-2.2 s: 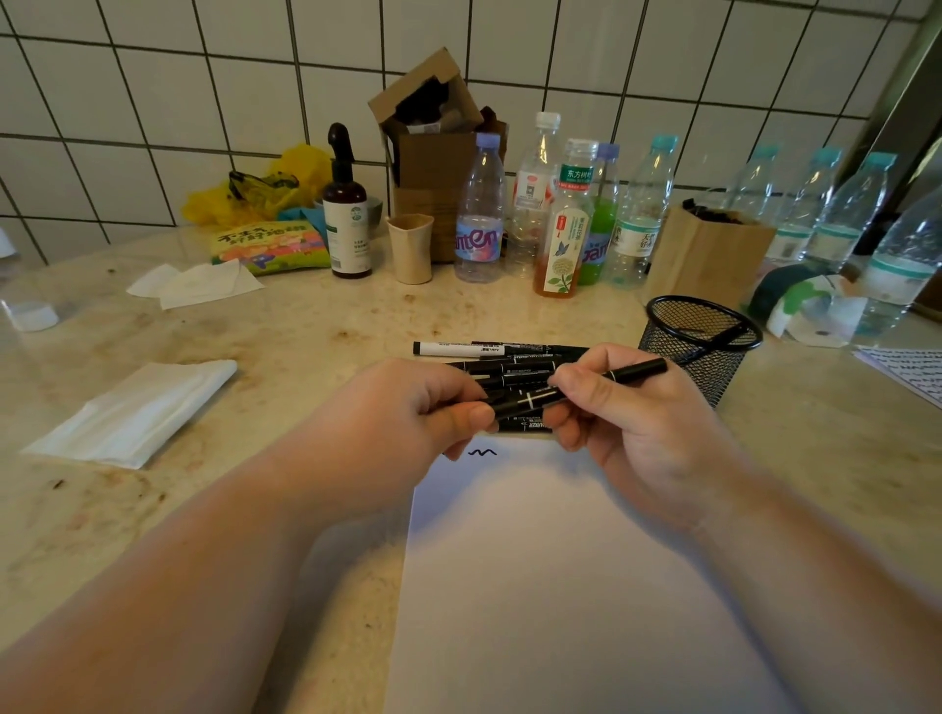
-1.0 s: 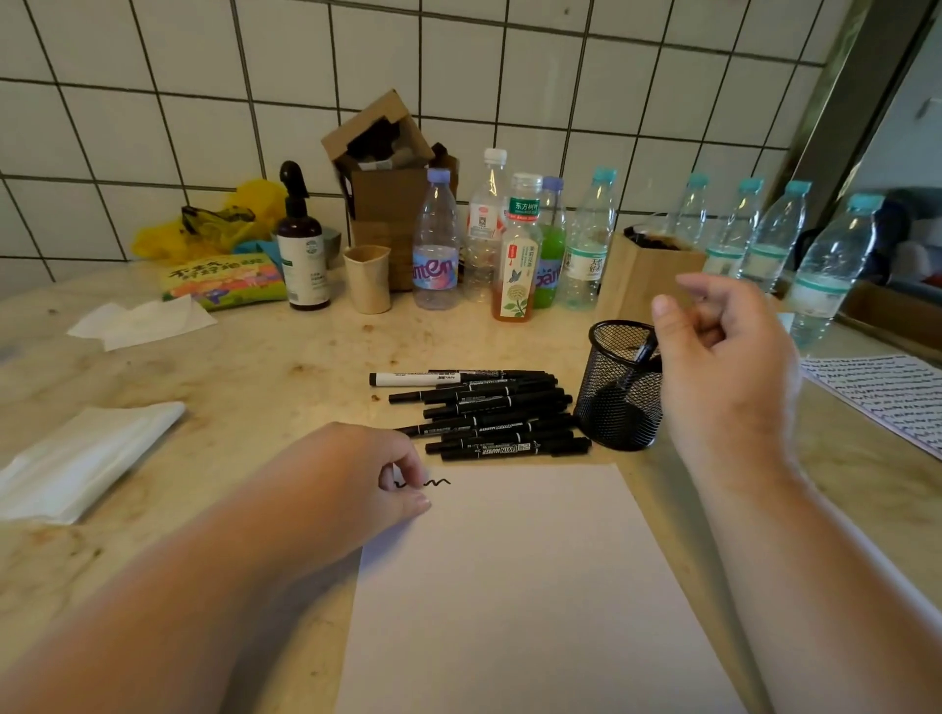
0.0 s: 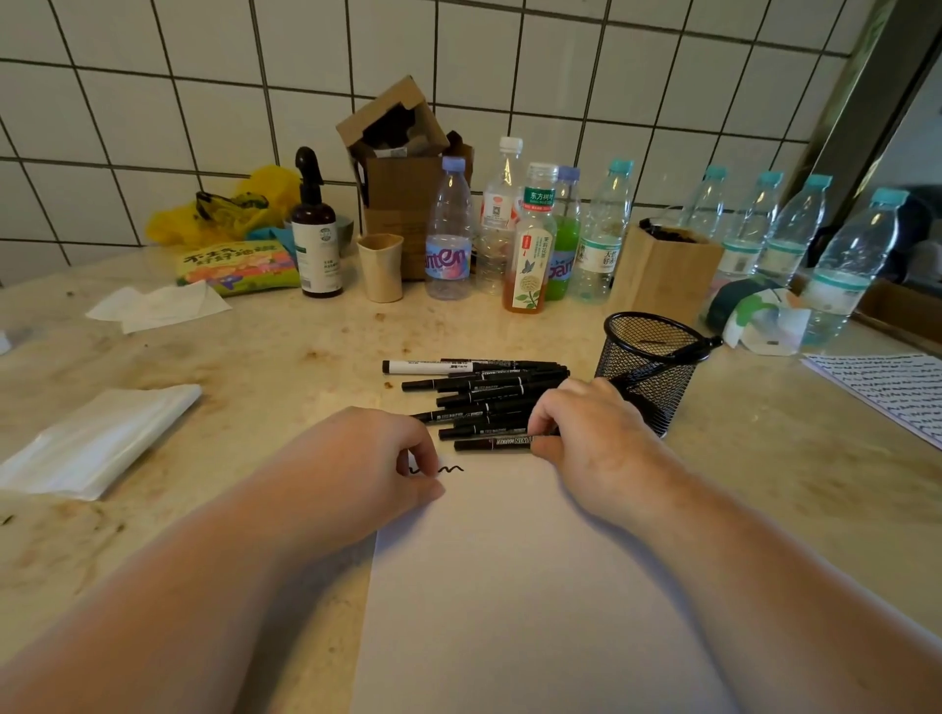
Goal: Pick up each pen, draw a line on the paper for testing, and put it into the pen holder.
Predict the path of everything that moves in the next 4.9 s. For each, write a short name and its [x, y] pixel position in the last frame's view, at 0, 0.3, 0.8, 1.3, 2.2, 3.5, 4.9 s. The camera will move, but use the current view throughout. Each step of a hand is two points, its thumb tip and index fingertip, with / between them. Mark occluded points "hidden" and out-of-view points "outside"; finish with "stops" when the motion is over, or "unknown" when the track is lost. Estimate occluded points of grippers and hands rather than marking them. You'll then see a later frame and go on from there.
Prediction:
black marker pen: [521, 442] [522, 399] [521, 410] [585, 401] [553, 423] [571, 419] [514, 413]
left hand: [443, 481]/[430, 469] [467, 458]/[438, 465] [476, 433]/[472, 442] [430, 423]/[426, 472] [418, 424]/[396, 465] [417, 426]/[394, 469] [444, 424]/[439, 449]
right hand: [528, 432]/[528, 432] [512, 405]/[498, 389] [527, 364]/[503, 400] [585, 374]/[576, 397] [521, 422]/[509, 440] [543, 424]/[531, 432] [516, 397]/[505, 401]

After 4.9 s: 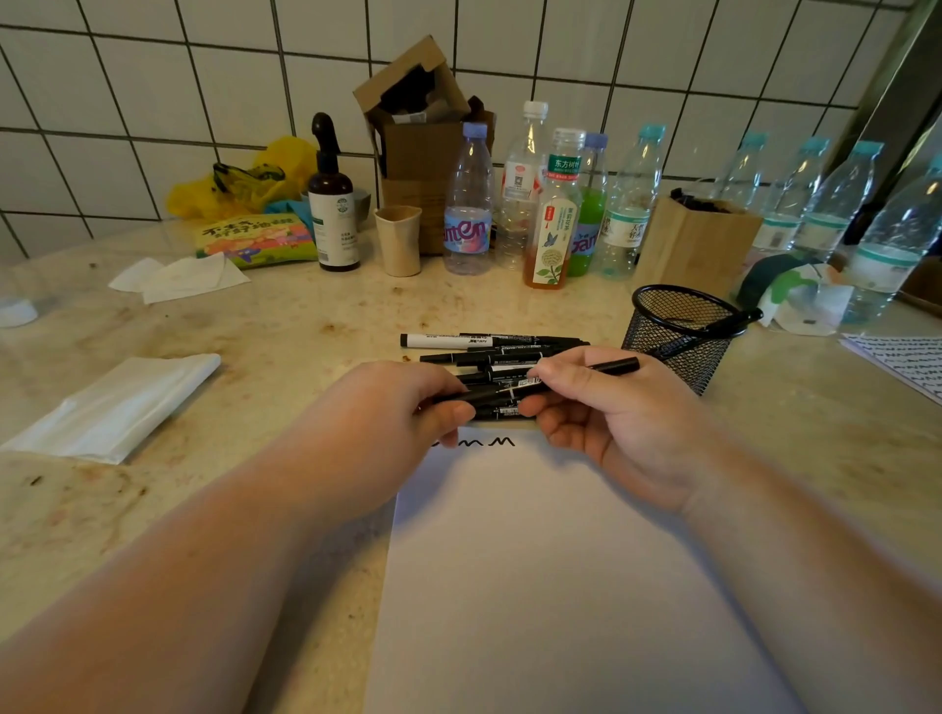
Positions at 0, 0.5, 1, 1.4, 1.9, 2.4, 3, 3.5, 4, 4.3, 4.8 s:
black marker pen: [537, 386] [547, 372] [641, 298] [740, 268] [702, 309] [699, 321] stops
black marker pen: [528, 410] [528, 410] [528, 410] [528, 410] [528, 410] [528, 410] [533, 369] [585, 356] [614, 385] [606, 373] [600, 390]
left hand: [464, 397]/[458, 422] [466, 386]/[473, 407] [492, 448]/[466, 438] [483, 470]/[458, 463] [484, 470]/[457, 464] [484, 467]/[458, 463] [485, 456]/[449, 459] [504, 400]/[515, 410] [485, 413]/[466, 467] [444, 365]/[429, 410] [448, 389]/[431, 419]
right hand: [540, 368]/[529, 372] [549, 364]/[534, 366] [648, 279]/[626, 284] [756, 234]/[739, 232] [718, 260]/[704, 275] [566, 376]/[558, 371] [549, 388]/[553, 385] [534, 380]/[520, 365] [601, 366]/[572, 377] [552, 364]/[545, 387] [555, 389]/[557, 409]

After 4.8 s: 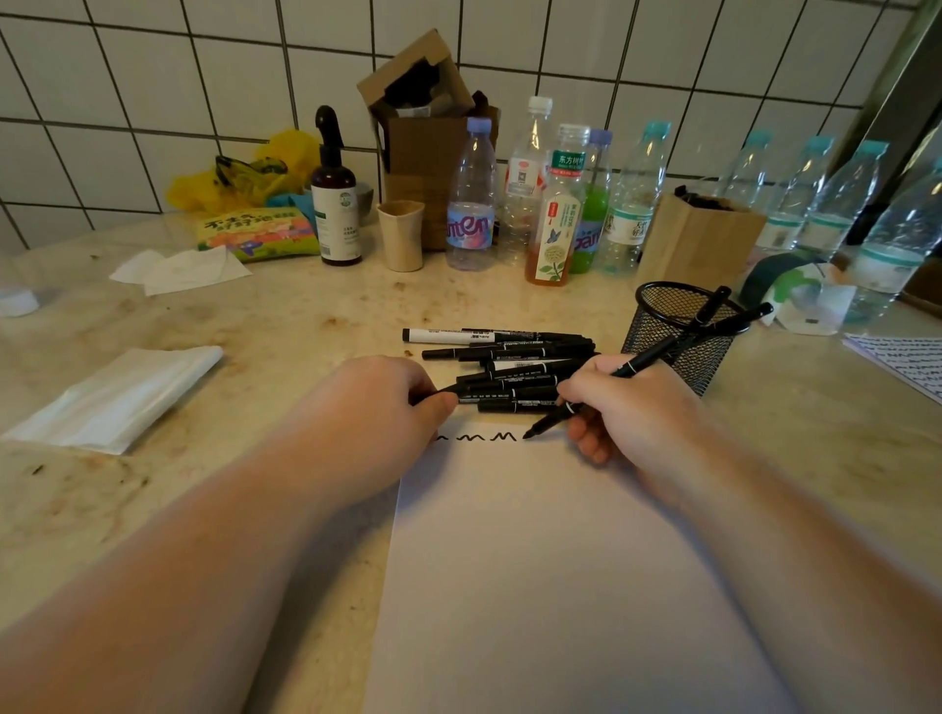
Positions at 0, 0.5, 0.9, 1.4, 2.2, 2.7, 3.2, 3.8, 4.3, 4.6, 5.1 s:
black marker pen: [603, 386] [604, 386] [610, 384] [618, 383] [565, 366] [565, 369] [575, 372] [585, 340] [749, 272] [731, 286] [706, 324]
left hand: [450, 383]/[433, 413] [449, 383]/[430, 415] [450, 381]/[431, 418] [448, 383]/[432, 418] [469, 383]/[476, 402] [476, 385]/[484, 389] [476, 389]/[484, 426] [485, 374]/[483, 392] [451, 410]/[435, 433] stops
right hand: [557, 385]/[559, 404] [561, 385]/[562, 403] [570, 386]/[570, 403] [581, 387]/[575, 399] [590, 334]/[566, 354] [565, 358]/[544, 363] [563, 368]/[536, 369] [574, 321]/[566, 327] [751, 243]/[726, 251] [726, 257]/[719, 266] [720, 287]/[696, 290]

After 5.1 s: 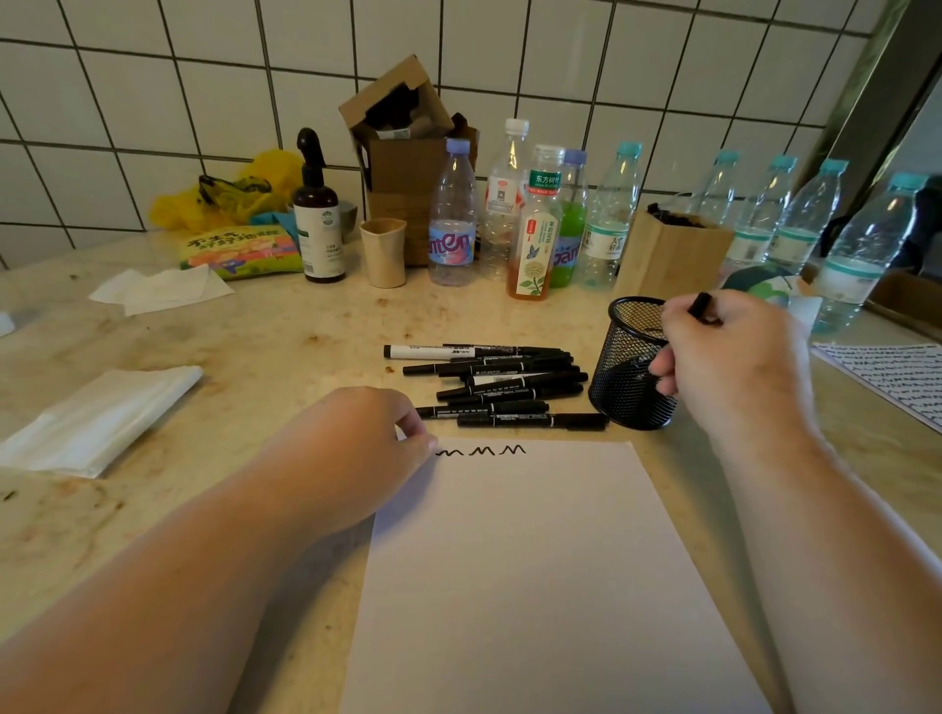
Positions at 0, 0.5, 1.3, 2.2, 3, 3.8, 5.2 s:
black marker pen: [531, 421] [529, 420] [544, 396] [599, 389] [602, 390] [615, 388] [530, 393]
left hand: [431, 430]/[418, 442] [430, 427]/[415, 438] [497, 433]/[487, 455] [452, 425]/[426, 462] [450, 423]/[423, 463] [448, 425]/[419, 465] [462, 416]/[460, 434]
right hand: [686, 302]/[664, 306] [541, 419]/[533, 408] [503, 412]/[508, 410] [562, 396]/[554, 409] [568, 396]/[555, 409] [582, 399]/[575, 406] [537, 381]/[515, 386]

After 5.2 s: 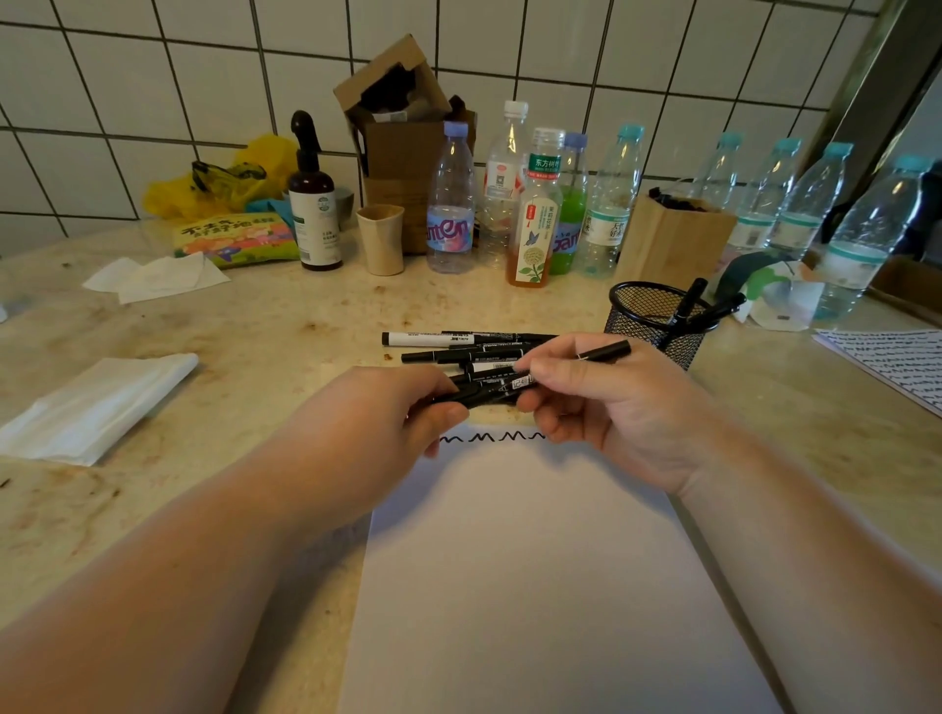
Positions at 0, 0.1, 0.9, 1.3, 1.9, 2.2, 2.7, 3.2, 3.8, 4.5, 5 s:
black marker pen: [530, 377] [529, 380] [510, 385] [597, 300] [699, 290] [688, 299] [687, 324] stops
black marker pen: [483, 396] [483, 396] [483, 396] [483, 396] [483, 396] [483, 396] [483, 396] [495, 395] [489, 368] [591, 336] [582, 366]
white sheet of paper: [530, 564] [530, 564] [530, 564] [530, 564] [530, 564] [530, 564] [530, 564] [530, 564] [530, 564] [528, 561] [508, 554]
left hand: [461, 402]/[460, 420] [453, 391]/[456, 410] [452, 396]/[451, 409] [481, 404]/[471, 355] [456, 415]/[459, 391] [451, 414]/[456, 404] [449, 416]/[457, 413] [431, 421]/[434, 413] [423, 427]/[424, 407] [411, 420]/[408, 416] [446, 402]/[442, 386]
right hand: [537, 365]/[515, 371] [547, 345]/[512, 369] [537, 354]/[504, 374] [606, 274]/[583, 291] [693, 249]/[682, 264] [684, 256]/[668, 276] [673, 273]/[677, 254] [531, 397]/[512, 380] [537, 390]/[543, 390] [559, 380]/[565, 386] [537, 415]/[526, 398]

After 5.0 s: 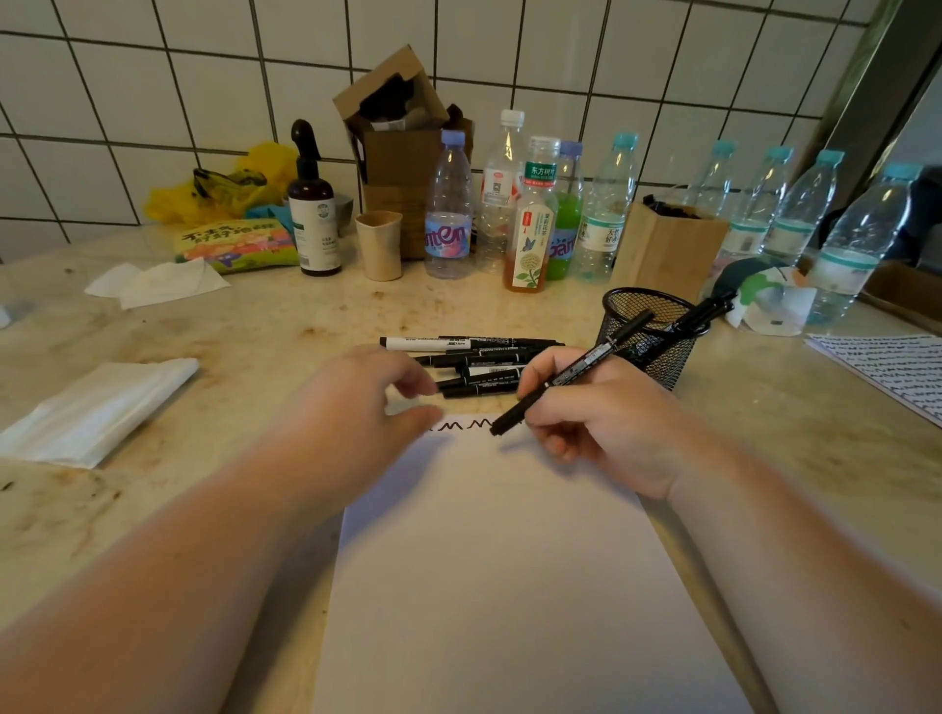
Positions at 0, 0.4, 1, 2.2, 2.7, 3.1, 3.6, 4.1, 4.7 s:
black marker pen: [574, 371] [549, 388] [605, 371] [609, 374] [613, 371] [577, 363] [539, 375] [523, 407] [610, 303]
left hand: [441, 406]/[437, 390] [481, 411]/[470, 446] [444, 406]/[419, 440] [441, 410]/[414, 445] [442, 411]/[412, 449] [444, 410]/[428, 441] [450, 406]/[436, 440] [455, 422]/[447, 459] [454, 419]/[444, 431]
right hand: [530, 418]/[519, 402] [530, 364]/[486, 393] [576, 367]/[567, 379] [581, 376]/[569, 386] [588, 370]/[576, 384] [542, 345]/[544, 363] [544, 356]/[538, 364] [520, 397]/[522, 398] [619, 274]/[596, 288]

